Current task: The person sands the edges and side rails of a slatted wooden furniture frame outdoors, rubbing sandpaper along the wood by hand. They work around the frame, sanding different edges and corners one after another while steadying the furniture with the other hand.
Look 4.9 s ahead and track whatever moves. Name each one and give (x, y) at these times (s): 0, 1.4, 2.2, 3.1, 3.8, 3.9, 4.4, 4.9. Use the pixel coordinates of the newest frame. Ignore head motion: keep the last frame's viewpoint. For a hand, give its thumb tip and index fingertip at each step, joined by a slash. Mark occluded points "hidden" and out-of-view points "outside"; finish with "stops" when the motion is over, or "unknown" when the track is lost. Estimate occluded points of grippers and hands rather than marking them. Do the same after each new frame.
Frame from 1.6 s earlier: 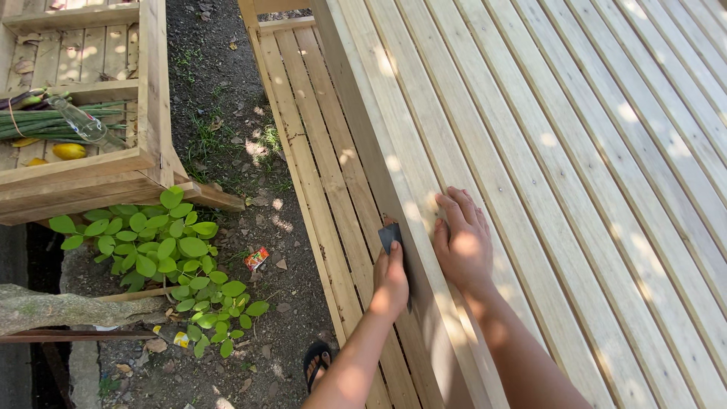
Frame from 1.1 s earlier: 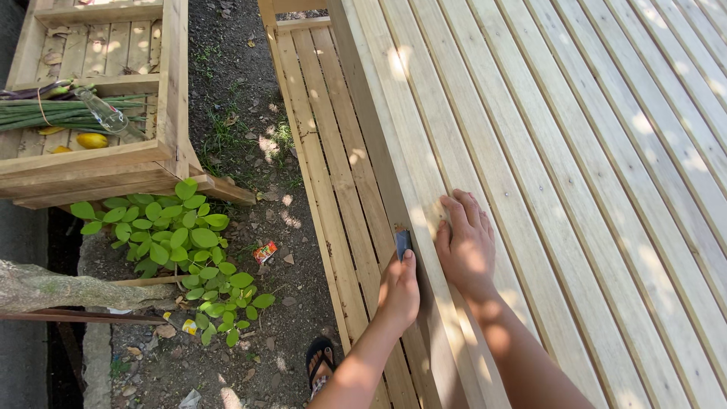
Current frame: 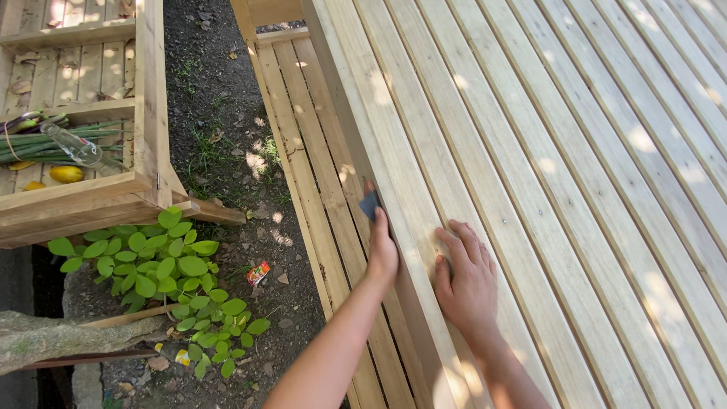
folded gray and tan sandpaper: (370, 204) (356, 142) (361, 175) (336, 117) (347, 130) (379, 217) (358, 132) (354, 137)
left hand: (378, 212)/(378, 194) (364, 147)/(361, 139) (364, 179)/(364, 167) (339, 116)/(354, 122) (351, 133)/(351, 125) (386, 210)/(375, 195) (360, 139)/(358, 116) (387, 148)/(388, 130)
right hand: (442, 257)/(440, 231) (443, 246)/(442, 222) (415, 151)/(408, 128) stops

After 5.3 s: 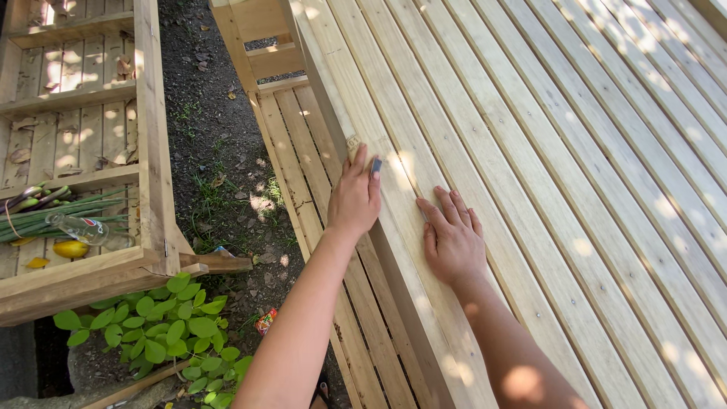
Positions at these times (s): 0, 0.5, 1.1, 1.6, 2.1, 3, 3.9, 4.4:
folded gray and tan sandpaper: (366, 162) (394, 251) (394, 224) (365, 187) (365, 188) (351, 170) (375, 235) (352, 147)
left hand: (378, 173)/(379, 156) (402, 262)/(385, 231) (395, 237)/(382, 208) (373, 196)/(358, 184) (369, 193)/(355, 188) (346, 163)/(345, 158) (379, 241)/(369, 225) (353, 151)/(343, 138)
right hand: (429, 225)/(421, 200) (430, 226)/(423, 200) (437, 229)/(429, 203) (441, 230)/(432, 204) (437, 225)/(431, 203) (435, 225)/(430, 203) (393, 156)/(381, 130) (386, 134)/(376, 113)

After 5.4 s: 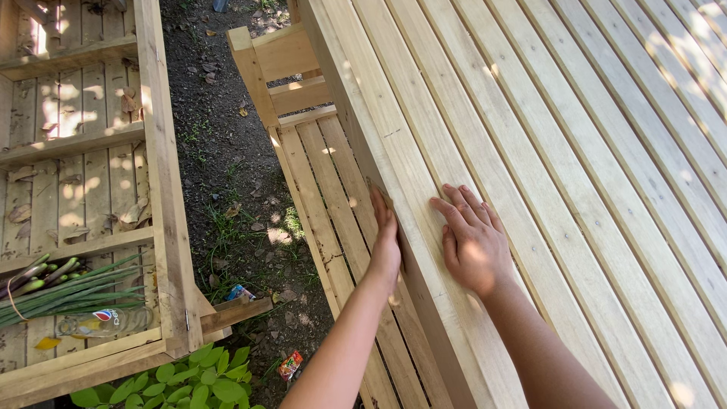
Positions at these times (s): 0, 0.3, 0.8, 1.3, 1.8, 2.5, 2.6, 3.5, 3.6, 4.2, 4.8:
folded gray and tan sandpaper: (383, 200) (377, 192) (373, 189) (394, 247) (395, 248) hidden hidden (416, 264) (393, 210) (368, 171) (363, 124)
left hand: (389, 207)/(374, 188) (385, 198)/(371, 180) (372, 190)/(362, 174) (397, 252)/(385, 234) (394, 245)/(381, 233) (369, 175)/(358, 165) (360, 161)/(353, 162) (402, 240)/(385, 220) (381, 193)/(367, 176) (372, 173)/(357, 159) (355, 112)/(342, 111)
right hand: (450, 227)/(437, 201) (449, 227)/(434, 199) (447, 227)/(433, 200) (449, 229)/(435, 200) (450, 230)/(435, 201) (450, 230)/(437, 202) (451, 231)/(437, 202) (452, 232)/(439, 203) (450, 231)/(438, 202) (416, 152)/(403, 131) (404, 133)/(396, 101)

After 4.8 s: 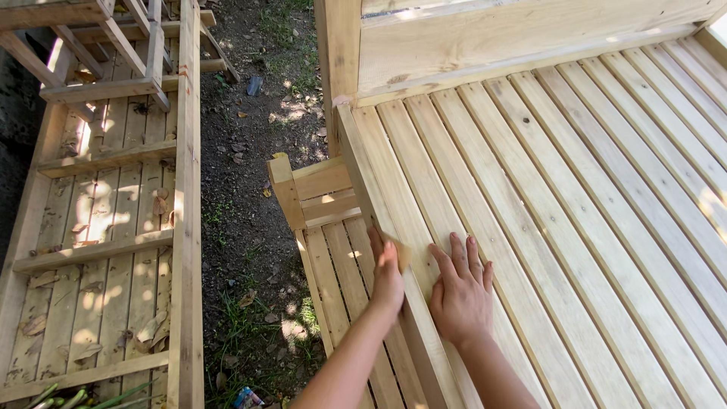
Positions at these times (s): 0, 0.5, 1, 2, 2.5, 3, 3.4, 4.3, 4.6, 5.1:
folded gray and tan sandpaper: (396, 252) (424, 306) (410, 308) (412, 290) (389, 217) (378, 187) (386, 220) (382, 202) (368, 149) (417, 291)
left hand: (390, 245)/(374, 233) (407, 289)/(390, 269) (400, 290)/(387, 273) (403, 277)/(386, 254) (392, 215)/(365, 194) (380, 187)/(355, 175) (386, 221)/(361, 202) (386, 202)/(360, 184) (370, 150)/(355, 145) (397, 261)/(387, 252)
right hand: (444, 280)/(435, 246) (447, 282)/(439, 248) (448, 284)/(439, 249) (450, 285)/(442, 251) (446, 282)/(438, 248) (443, 280)/(435, 247) (440, 280)/(433, 245) (449, 288)/(440, 255) (418, 202)/(411, 174) (414, 190)/(414, 164)

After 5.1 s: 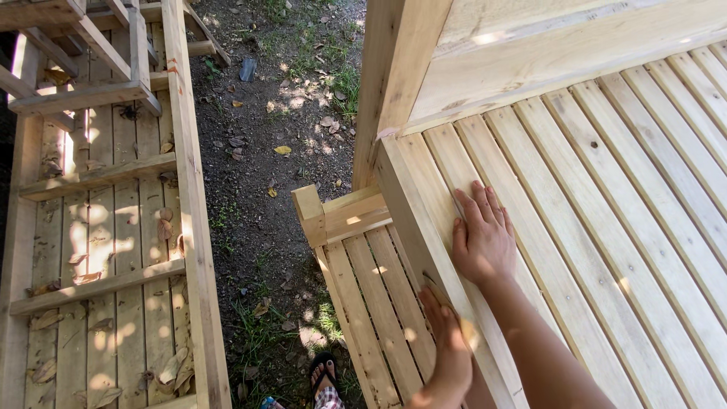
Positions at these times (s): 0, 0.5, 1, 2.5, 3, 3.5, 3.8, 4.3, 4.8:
folded gray and tan sandpaper: (460, 326) (414, 248) (407, 243) (384, 180) (385, 178) (404, 178) (420, 207) (420, 200) (409, 180)
left hand: (439, 295)/(421, 277) (415, 254)/(403, 238) (399, 240)/(402, 228) (386, 184)/(376, 170) (385, 178)/(379, 165) (393, 173)/(384, 158) (409, 201)/(394, 178) (414, 198)/(384, 173) (395, 166)/(388, 177)

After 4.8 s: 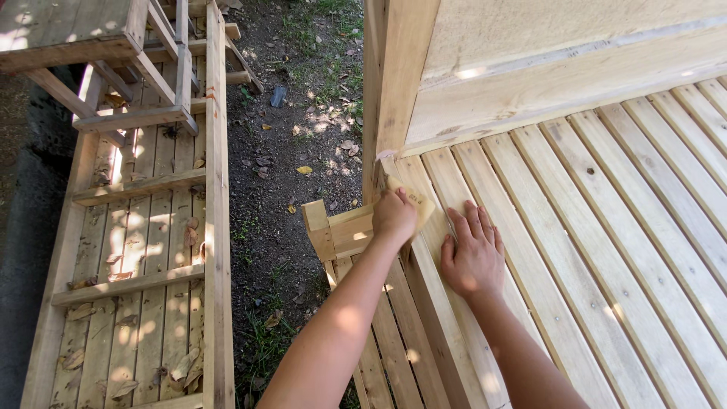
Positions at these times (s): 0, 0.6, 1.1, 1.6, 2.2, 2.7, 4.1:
folded gray and tan sandpaper: (415, 203) (436, 264) (445, 286) (405, 184) (466, 278) (446, 265) (442, 247)
left hand: (401, 189)/(395, 199) (427, 246)/(416, 249) (446, 290)/(417, 269) (402, 180)/(394, 185) (447, 253)/(441, 224) (386, 254)/(390, 240) (363, 225)/(371, 218)
right hand: (450, 236)/(453, 209) (480, 230)/(477, 202) (502, 273)/(500, 244) (483, 276)/(487, 244) (491, 278)/(476, 253) (436, 307)/(449, 262) (408, 246)/(434, 210)

